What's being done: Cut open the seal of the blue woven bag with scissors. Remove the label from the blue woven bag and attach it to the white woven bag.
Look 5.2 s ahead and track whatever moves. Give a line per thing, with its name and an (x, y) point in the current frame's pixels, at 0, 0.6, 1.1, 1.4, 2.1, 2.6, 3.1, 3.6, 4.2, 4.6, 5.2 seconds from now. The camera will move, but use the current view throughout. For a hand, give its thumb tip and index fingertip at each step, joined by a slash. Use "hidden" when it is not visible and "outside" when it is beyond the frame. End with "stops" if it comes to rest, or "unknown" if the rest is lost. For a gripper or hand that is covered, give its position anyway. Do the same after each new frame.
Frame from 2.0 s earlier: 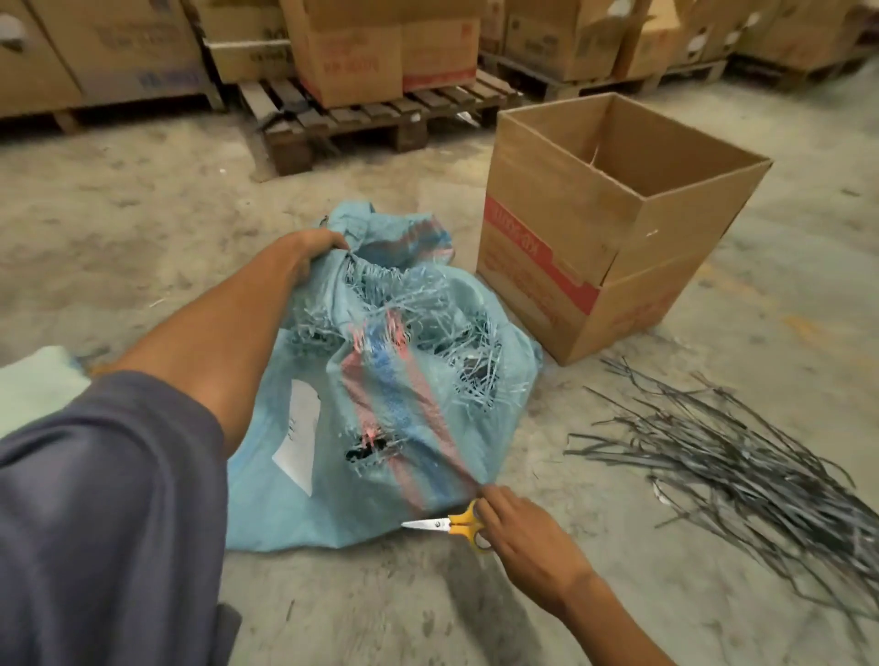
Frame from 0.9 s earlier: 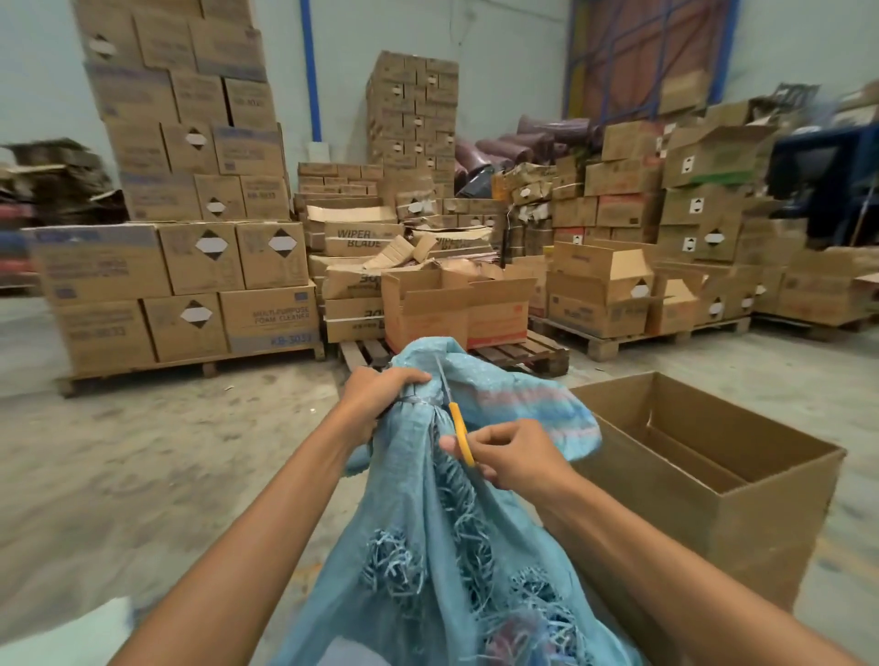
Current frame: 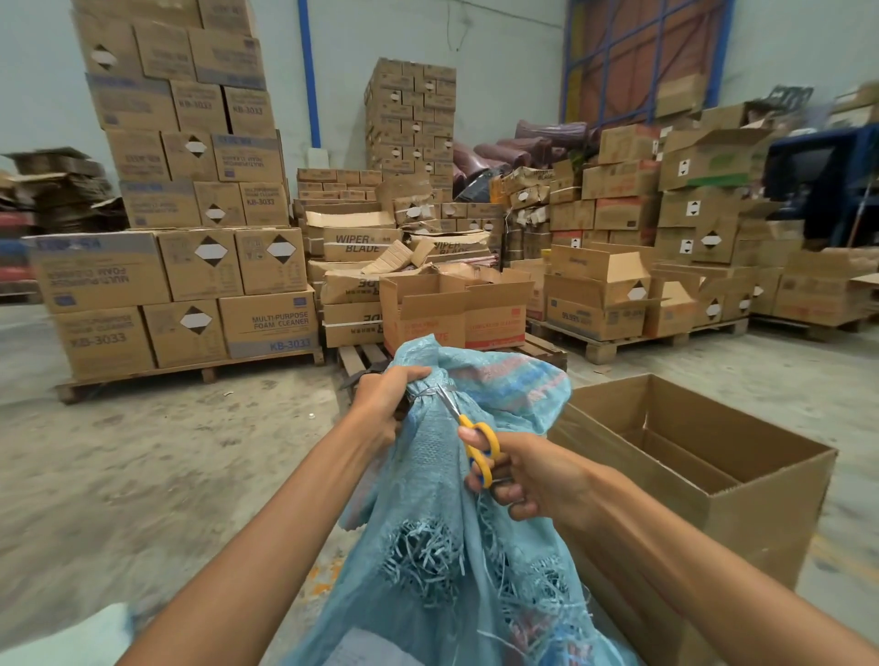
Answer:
blue woven bag: (453, 529) (453, 526) (452, 526) (447, 535) (429, 648) outside outside (450, 617) (494, 639) outside outside
yellow-handled scissors: (466, 426) (470, 426) (462, 423) (469, 431) outside outside outside stops
black tie strip: (407, 402) (404, 402) (405, 403) (399, 405) (398, 447) (403, 472) (404, 463) (435, 467) (395, 530) outside outside
left hand: (440, 375)/(431, 387) (432, 375)/(428, 383) (436, 375)/(432, 386) (424, 378)/(418, 390) (410, 422)/(409, 435) (419, 442)/(413, 464) (426, 438)/(426, 459) (460, 450)/(462, 458) (420, 492)/(419, 509) outside outside
right hand: (453, 437)/(471, 478) (460, 438)/(479, 478) (452, 429)/(467, 463) (450, 445)/(479, 474) outside outside (481, 625)/(484, 630) (482, 456)/(478, 462) (499, 444)/(500, 462) (451, 492)/(473, 515) (469, 518)/(465, 484)

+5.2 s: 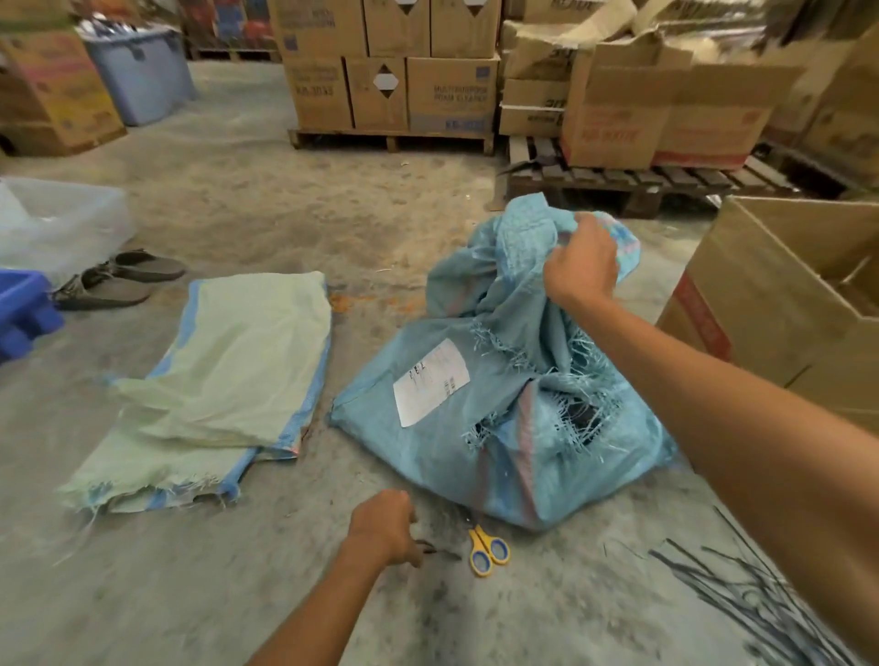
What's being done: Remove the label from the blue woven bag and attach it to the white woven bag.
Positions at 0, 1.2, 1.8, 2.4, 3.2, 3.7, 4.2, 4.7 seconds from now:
blue woven bag: (508, 384) (507, 374) (507, 374) (509, 376) (509, 380) (518, 369) stops
white paper label: (431, 382) (444, 378) (440, 381) (427, 389) (394, 279) (382, 227) (243, 160) (132, 212)
black tie strip: (434, 551) (416, 537) (416, 537) (416, 537) (416, 537) hidden hidden hidden
left hand: (424, 560)/(413, 517) (446, 360)/(468, 348) (453, 343)/(454, 348) (379, 376)/(412, 374) (395, 208)/(392, 204) (390, 203)/(387, 169) (241, 182)/(239, 139) (147, 218)/(172, 178)
right hand: (563, 251)/(572, 226) (479, 387)/(487, 362) (483, 397)/(481, 355) (483, 398)/(466, 355) (479, 401)/(468, 364) (456, 282)/(449, 312) (330, 214)/(324, 165) (216, 239)/(197, 175)

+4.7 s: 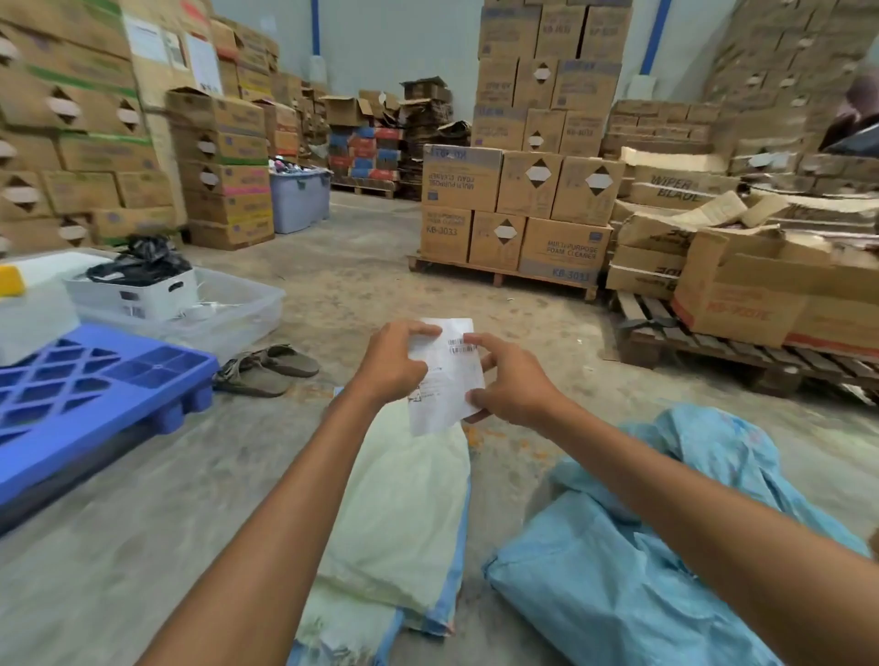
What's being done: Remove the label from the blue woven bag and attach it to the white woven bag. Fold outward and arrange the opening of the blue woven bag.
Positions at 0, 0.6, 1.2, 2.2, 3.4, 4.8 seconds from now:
blue woven bag: (659, 556) (659, 556) (659, 556) (659, 556) (605, 586) (697, 402)
white paper label: (445, 375) (399, 430) (403, 433) (398, 453) (429, 450) (429, 450)
left hand: (413, 367)/(437, 333) (385, 439)/(393, 409) (377, 436)/(385, 413) (383, 485)/(381, 430) (592, 414)/(559, 431) (861, 174)/(826, 238)
right hand: (477, 399)/(466, 337) (417, 450)/(415, 412) (412, 455)/(415, 429) (408, 482)/(408, 433) (678, 411)/(701, 410) outside

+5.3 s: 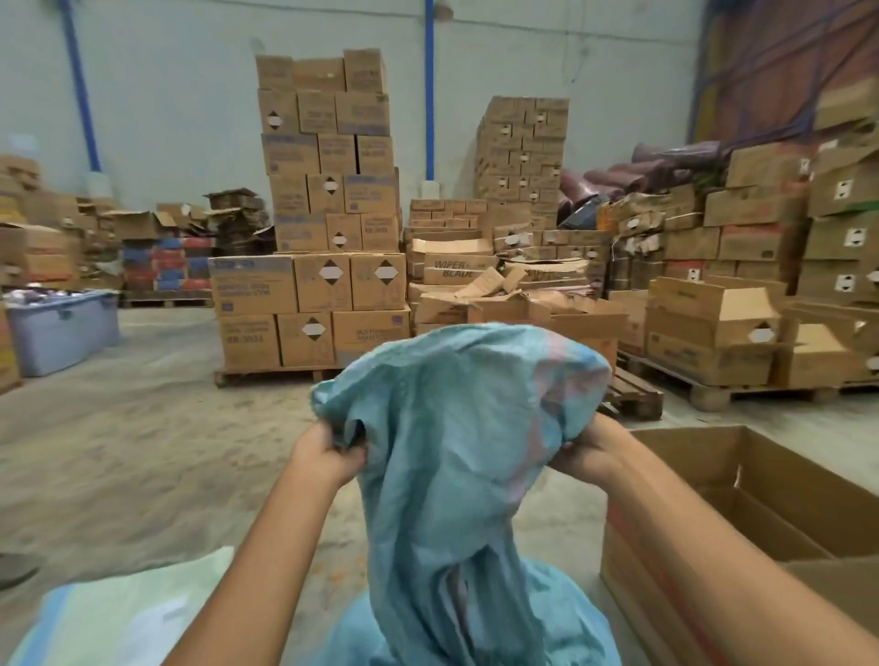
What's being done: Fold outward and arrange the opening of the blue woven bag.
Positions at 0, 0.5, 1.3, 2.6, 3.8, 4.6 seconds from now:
blue woven bag: (460, 501) (468, 598) (491, 605) (466, 636) (457, 665) outside
left hand: (350, 416)/(362, 402) (400, 512)/(371, 508) (462, 479)/(454, 493) (433, 554)/(432, 478) (454, 494)/(437, 509) (469, 598)/(469, 592)
right hand: (521, 398)/(521, 399) (508, 503)/(531, 518) (532, 438)/(525, 450) (556, 457)/(546, 463) (468, 533)/(476, 538) (515, 494)/(510, 494)

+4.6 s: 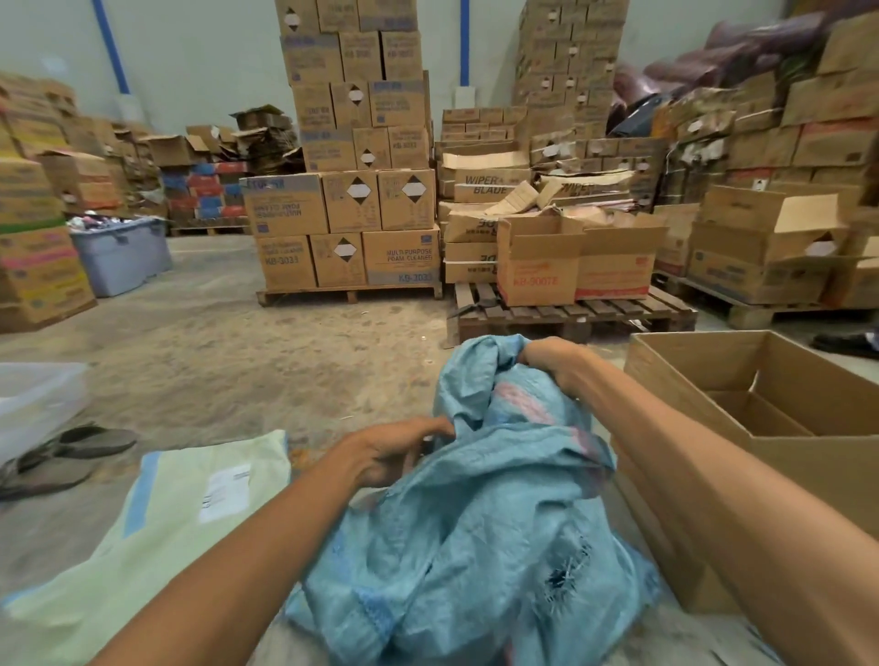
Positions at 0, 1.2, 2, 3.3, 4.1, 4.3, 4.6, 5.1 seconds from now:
blue woven bag: (474, 522) (467, 509) (502, 546) (459, 518) (460, 517) (467, 483) (476, 481) (486, 492)
left hand: (464, 440)/(467, 441) (425, 344)/(407, 358) (406, 397)/(403, 399) (297, 427)/(310, 429) (396, 514)/(390, 517) (345, 398)/(365, 392) (393, 362)/(397, 396) (432, 392)/(413, 431)
right hand: (515, 370)/(512, 373) (500, 435)/(524, 397) (629, 508)/(619, 455) (560, 428)/(557, 425) (507, 435)/(500, 445) (518, 420)/(530, 444) (591, 410)/(553, 406) (529, 409)/(522, 432)

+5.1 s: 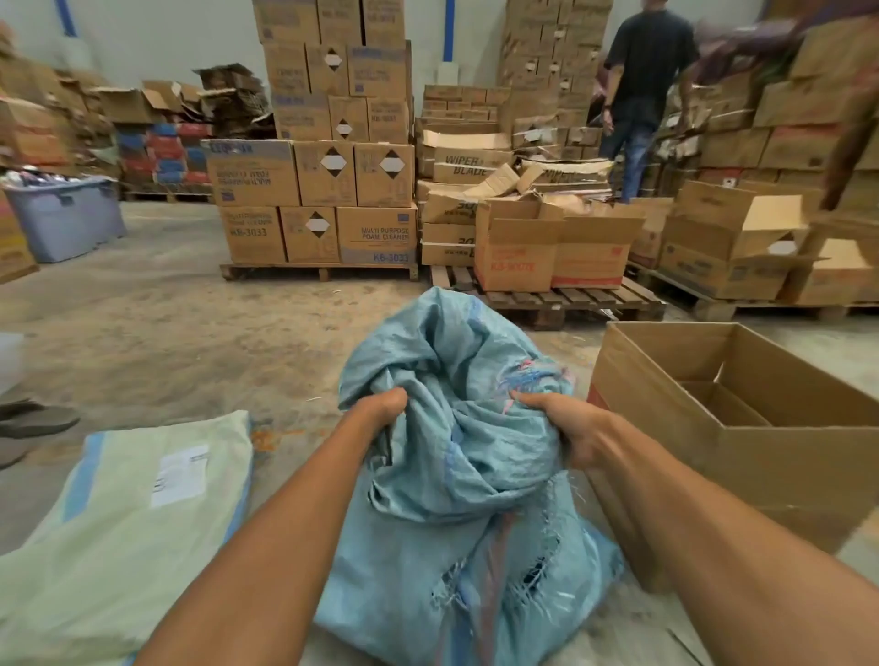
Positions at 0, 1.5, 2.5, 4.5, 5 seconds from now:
blue woven bag: (460, 481) (452, 493) (431, 510) (450, 553) hidden
left hand: (407, 376)/(385, 416) (421, 407)/(404, 404) (333, 337)/(315, 346) unknown
right hand: (507, 397)/(499, 420) (526, 370)/(581, 378) (507, 386)/(498, 399) (490, 431)/(496, 448) unknown

